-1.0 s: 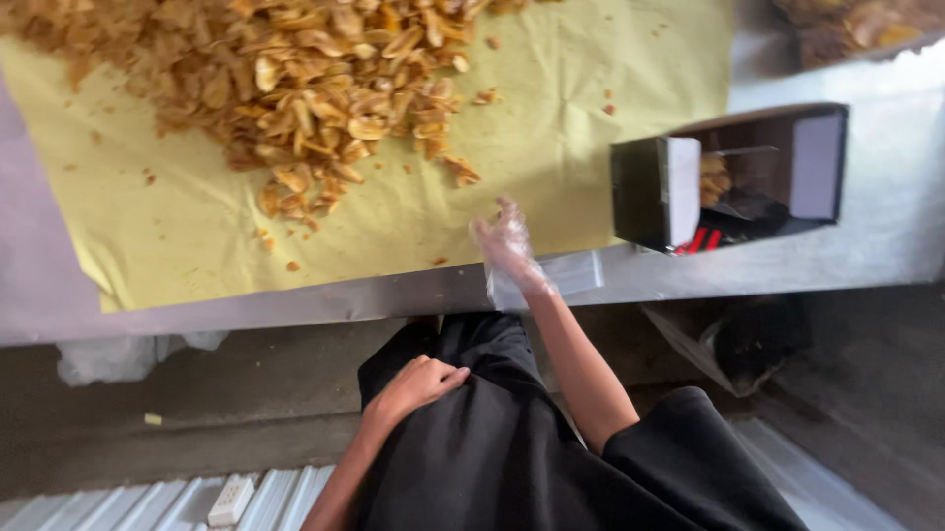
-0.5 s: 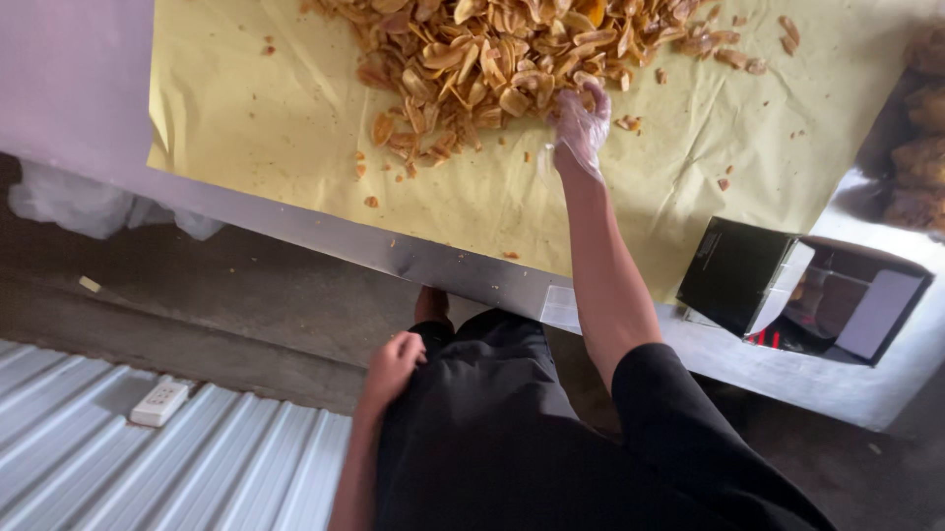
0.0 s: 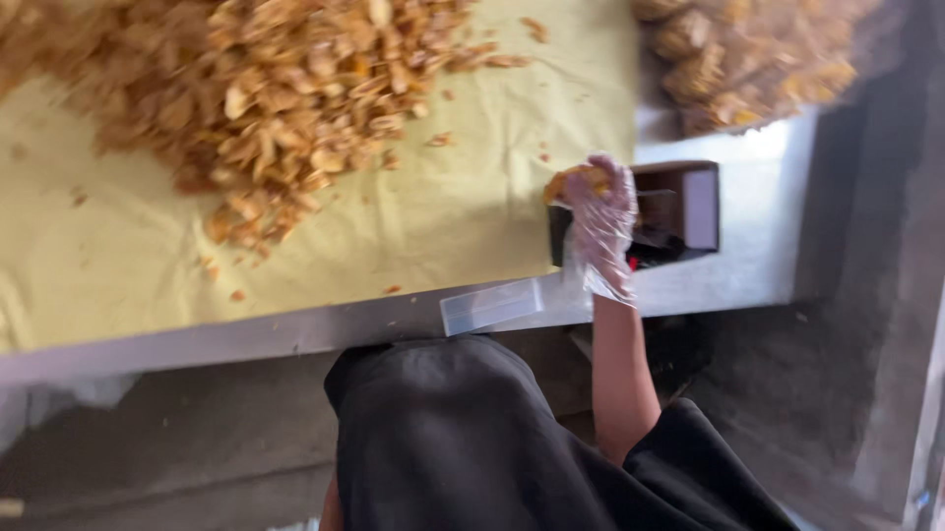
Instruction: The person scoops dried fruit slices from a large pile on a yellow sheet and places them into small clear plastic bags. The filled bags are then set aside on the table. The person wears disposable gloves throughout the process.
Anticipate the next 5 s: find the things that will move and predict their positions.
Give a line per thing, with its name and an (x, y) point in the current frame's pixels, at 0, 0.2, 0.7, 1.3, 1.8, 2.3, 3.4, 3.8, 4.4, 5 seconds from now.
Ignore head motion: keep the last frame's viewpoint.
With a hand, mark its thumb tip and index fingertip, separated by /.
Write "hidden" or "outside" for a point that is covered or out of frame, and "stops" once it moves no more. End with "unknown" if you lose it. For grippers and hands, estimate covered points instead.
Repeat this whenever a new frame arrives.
handful of dried fruit slices: (577, 184) (692, 199) hidden hidden hidden hidden hidden hidden hidden hidden
handful of dried fruit slices: hidden hidden hidden hidden hidden (395, 161) (692, 198) hidden hidden hidden
left hand: (349, 403)/(358, 410) (368, 360)/(373, 361) (373, 347)/(382, 342) (375, 355)/(378, 342) (359, 368)/(361, 358) (297, 388)/(300, 379) (352, 353)/(354, 351) (347, 355)/(350, 349) (327, 350)/(332, 349) (321, 343)/(326, 354)
right hand: (574, 180)/(591, 163) (677, 192)/(696, 180) (710, 194)/(712, 184) (498, 278)/(494, 270) (471, 257)/(470, 233) (380, 176)/(402, 153) (673, 194)/(685, 184) (689, 208)/(690, 198) (454, 290)/(455, 285) (497, 307)/(496, 300)

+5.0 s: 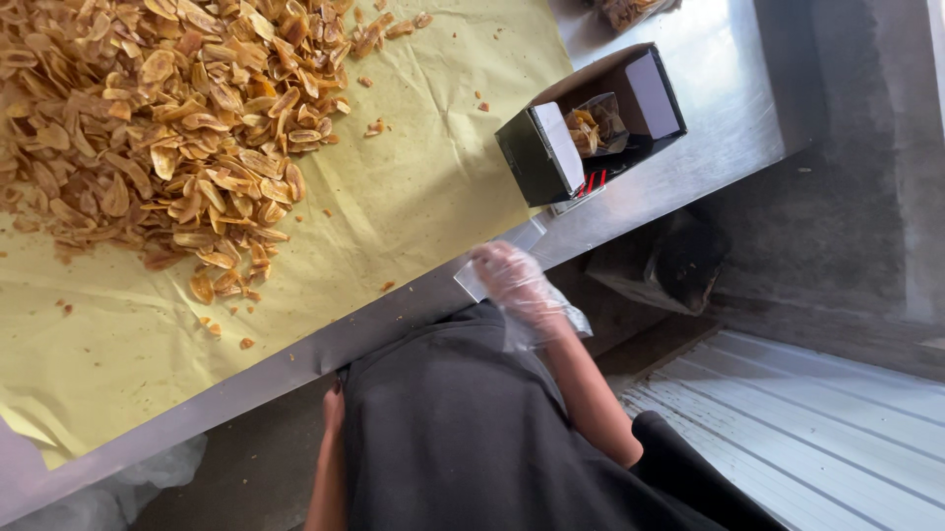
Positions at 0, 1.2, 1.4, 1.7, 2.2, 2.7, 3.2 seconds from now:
small clear plastic bag of fruit slices: (594, 128) outside outside outside outside stops
left hand: (341, 354)/(351, 364) (466, 332)/(471, 342) (474, 331)/(482, 340) (482, 322)/(494, 318) (479, 325)/(483, 332) (486, 315)/(485, 326) (487, 319)/(487, 332)
right hand: (480, 263)/(477, 257) outside outside outside outside (566, 114)/(553, 107) (548, 129)/(529, 118)

